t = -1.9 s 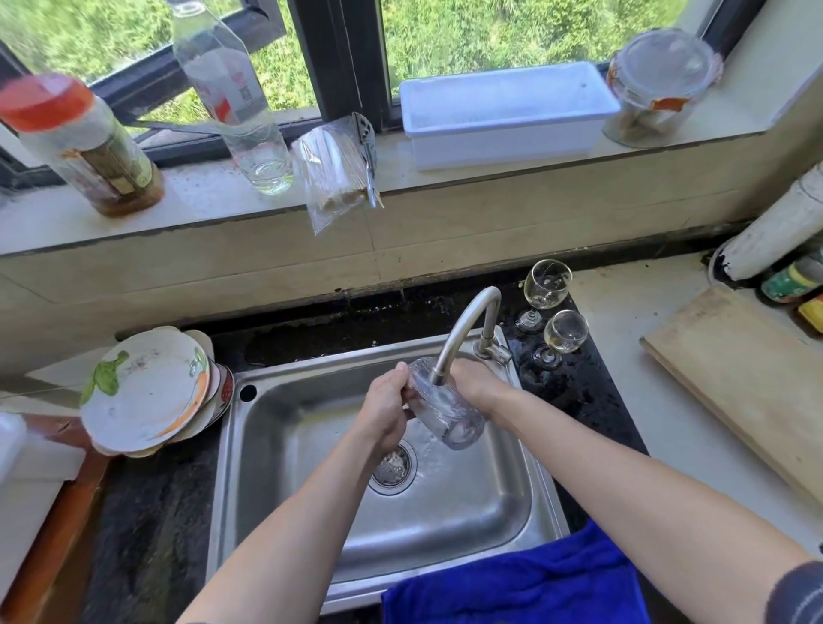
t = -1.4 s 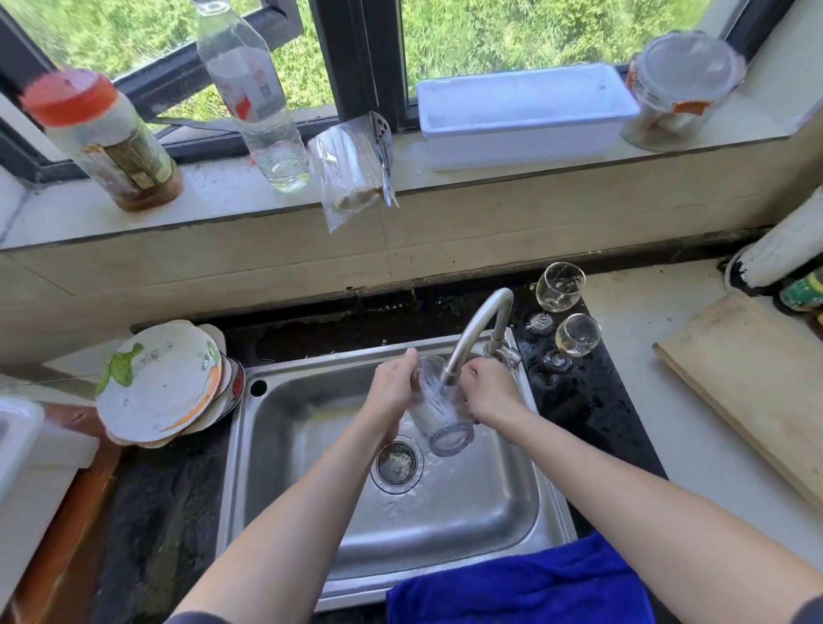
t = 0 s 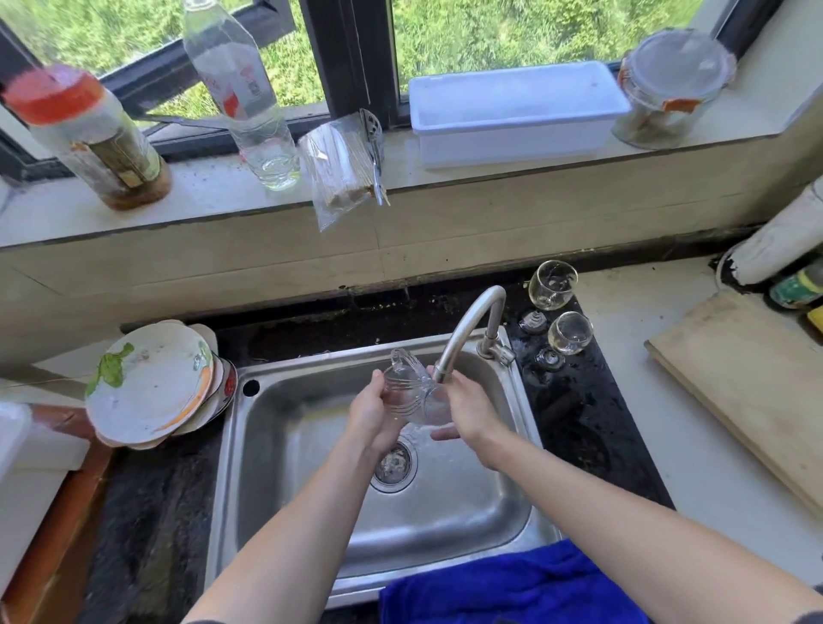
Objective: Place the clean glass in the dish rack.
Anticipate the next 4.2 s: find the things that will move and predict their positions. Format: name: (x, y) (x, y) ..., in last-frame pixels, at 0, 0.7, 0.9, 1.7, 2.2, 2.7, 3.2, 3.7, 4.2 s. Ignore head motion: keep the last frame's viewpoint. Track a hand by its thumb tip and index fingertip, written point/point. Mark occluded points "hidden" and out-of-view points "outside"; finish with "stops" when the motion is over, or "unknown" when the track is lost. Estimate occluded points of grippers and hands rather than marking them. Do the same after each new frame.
clear glass mug with handle: (415, 392) (453, 392) (456, 402) (442, 414) (598, 560) outside hidden hidden hidden
left hand: (379, 372)/(410, 380) (422, 390)/(426, 393) (411, 376)/(433, 392) (407, 421)/(410, 434) (510, 492)/(510, 508) outside unknown
right hand: (439, 366)/(421, 368) (462, 372)/(466, 373) (457, 408)/(460, 368) (453, 429)/(448, 437) (608, 598)/outside outside unknown

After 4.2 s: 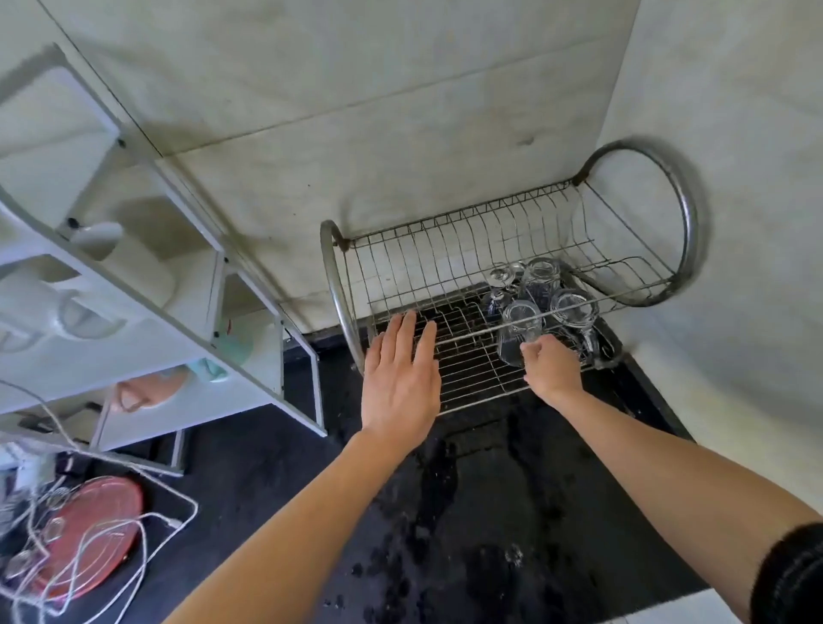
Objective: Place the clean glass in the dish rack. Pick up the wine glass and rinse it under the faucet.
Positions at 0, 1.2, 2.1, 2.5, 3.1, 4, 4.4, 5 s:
left hand: (428, 364)/(423, 328) outside outside outside outside outside outside outside
right hand: (525, 341)/(527, 352) outside outside outside outside unknown

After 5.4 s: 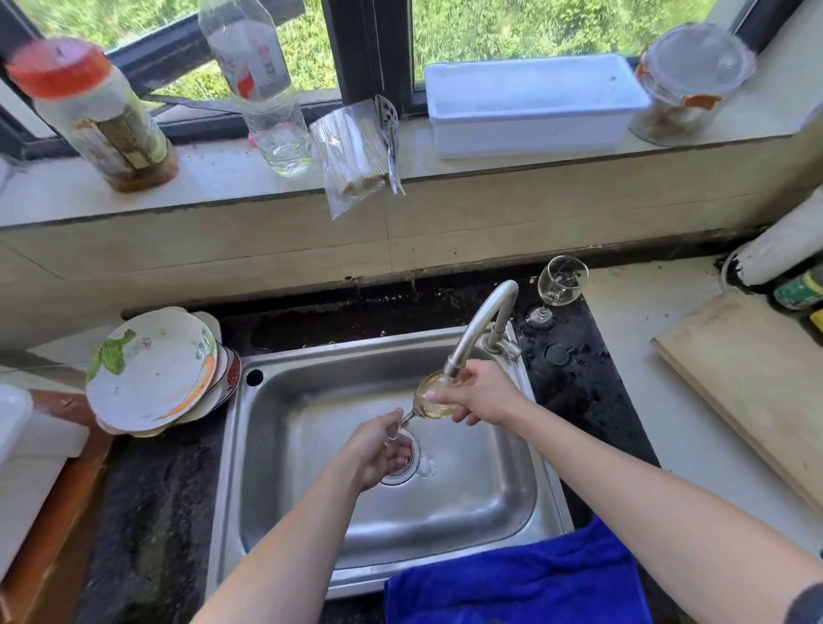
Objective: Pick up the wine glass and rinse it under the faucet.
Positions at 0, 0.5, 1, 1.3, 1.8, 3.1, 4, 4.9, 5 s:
left hand: (404, 414)/(409, 428) (403, 404)/(398, 407) (391, 385)/(393, 392) (401, 382)/(410, 398) (402, 370)/(410, 386) (409, 392)/(410, 404) (409, 396)/(411, 409) (408, 402)/(417, 408) (405, 392)/(413, 401)
right hand: (426, 397)/(446, 382) (439, 379)/(448, 389) (445, 395)/(446, 393) (450, 420)/(438, 411) (450, 415)/(428, 403) (455, 422)/(430, 413) (464, 426)/(441, 417) (446, 410)/(435, 389) (434, 421)/(427, 402)

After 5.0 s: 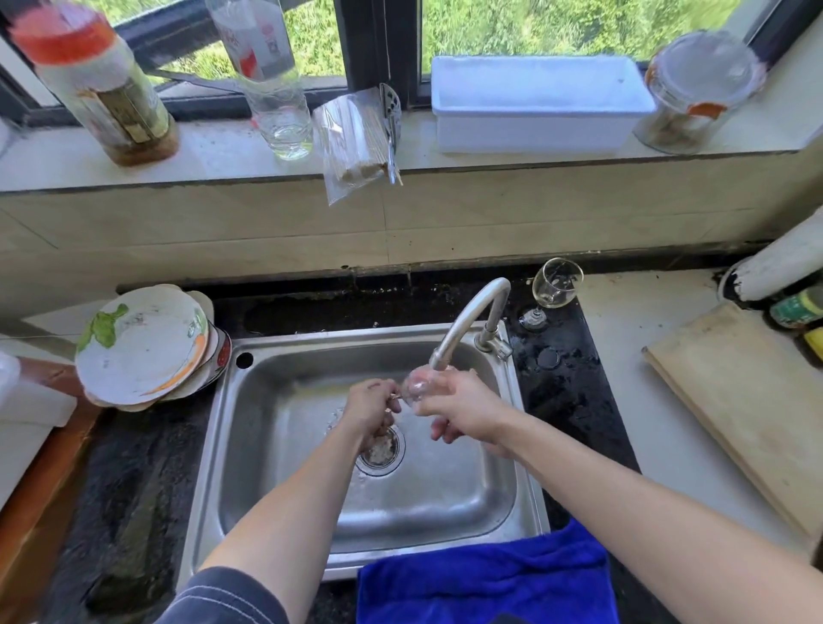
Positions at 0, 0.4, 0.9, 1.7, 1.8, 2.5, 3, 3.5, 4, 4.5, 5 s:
small stemmed wine glass: (422, 387) (422, 396) (418, 383) (415, 379) (420, 376) (420, 380) (418, 381) (429, 396) (420, 372) (419, 364) (420, 363)
left hand: (392, 384)/(399, 393) (379, 384)/(383, 397) (374, 392)/(378, 400) (372, 378)/(371, 388) (378, 389)/(378, 399) (377, 392)/(383, 399) (372, 383)/(369, 396) (377, 371)/(374, 388) (368, 358)/(368, 375) (367, 360)/(366, 375) (383, 394)/(381, 391)
right hand: (416, 413)/(411, 394) (428, 415)/(419, 411) (420, 384)/(422, 372) (406, 363)/(420, 355) (411, 366)/(423, 345) (412, 386)/(414, 364) (431, 356)/(419, 366) (427, 370)/(417, 384) (437, 332)/(415, 358) (443, 333)/(430, 346) (420, 338)/(421, 343)

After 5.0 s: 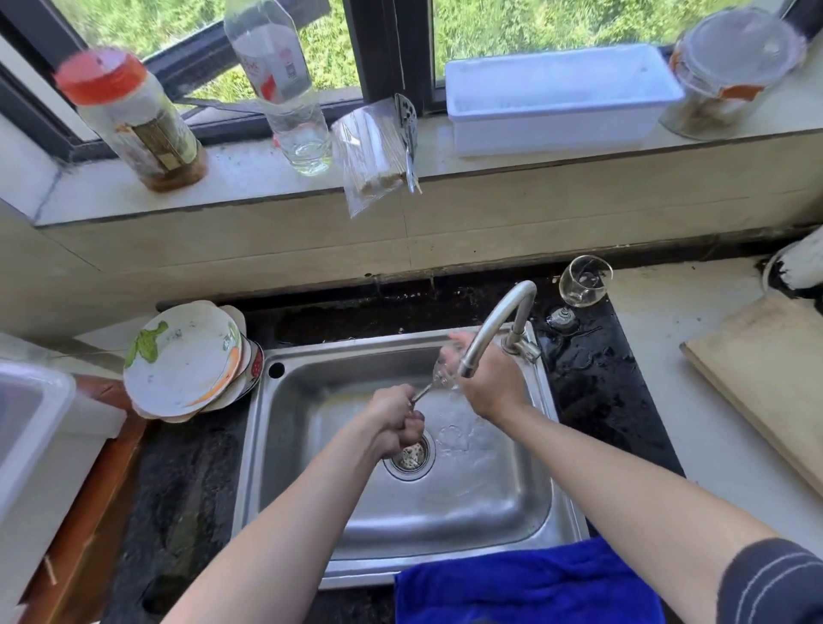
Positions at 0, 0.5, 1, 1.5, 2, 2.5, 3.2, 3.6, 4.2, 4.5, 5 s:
small stemmed wine glass: (447, 369) (456, 383) (518, 394) (509, 403) (515, 404) (505, 418) (487, 388) (466, 398) (467, 417) (518, 484) outside
left hand: (412, 401)/(410, 399) (442, 375)/(414, 375) (489, 369)/(487, 372) (465, 377)/(471, 387) (471, 377)/(479, 358) (491, 363)/(488, 375) (464, 384)/(473, 379) (396, 392)/(402, 385) (365, 427)/(379, 423) (426, 452)/(439, 455) outside
right hand: (447, 345)/(448, 349) (458, 388)/(468, 370) (503, 411)/(520, 374) (501, 421)/(511, 383) (530, 392)/(516, 410) (515, 409)/(498, 444) (484, 411)/(478, 365) (447, 378)/(459, 410) (455, 423)/(451, 438) (495, 471)/(499, 482) outside

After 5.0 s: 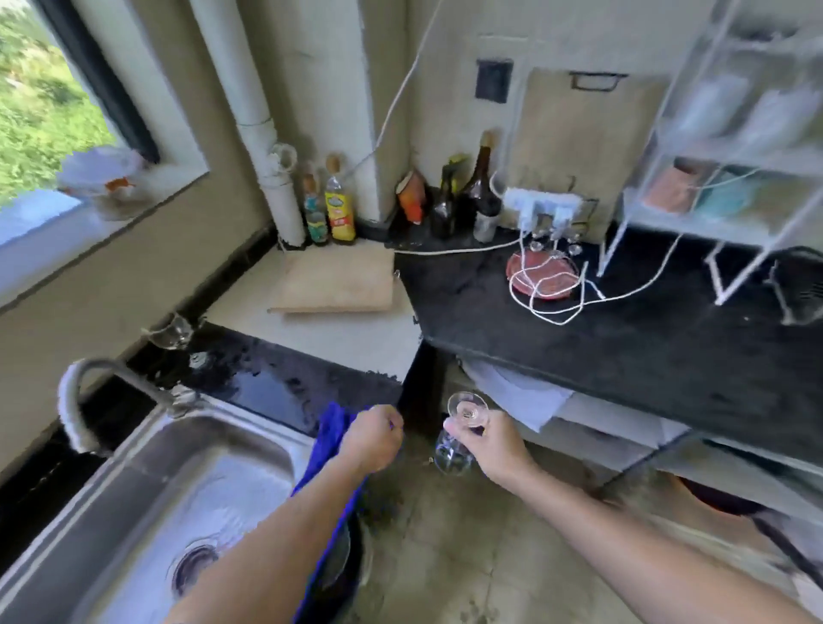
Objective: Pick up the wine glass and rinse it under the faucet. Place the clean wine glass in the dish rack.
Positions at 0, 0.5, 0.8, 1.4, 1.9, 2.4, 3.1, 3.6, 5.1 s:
small stemmed wine glass: (457, 440) outside outside outside outside outside hidden hidden hidden
larger stemmed wine glass: (172, 336) (172, 336) (172, 336) (172, 336) (172, 336) (172, 336) (172, 336) (172, 336) (171, 314)
left hand: (394, 429)/(401, 439) (724, 445)/(724, 450) outside outside outside outside (687, 368)/(682, 370) (476, 397)/(469, 400) (191, 455)/(191, 457)
right hand: (447, 425)/(460, 444) (819, 459)/outside outside outside outside outside (724, 355)/(713, 354) (512, 360)/(498, 356) (158, 326)/(169, 301)

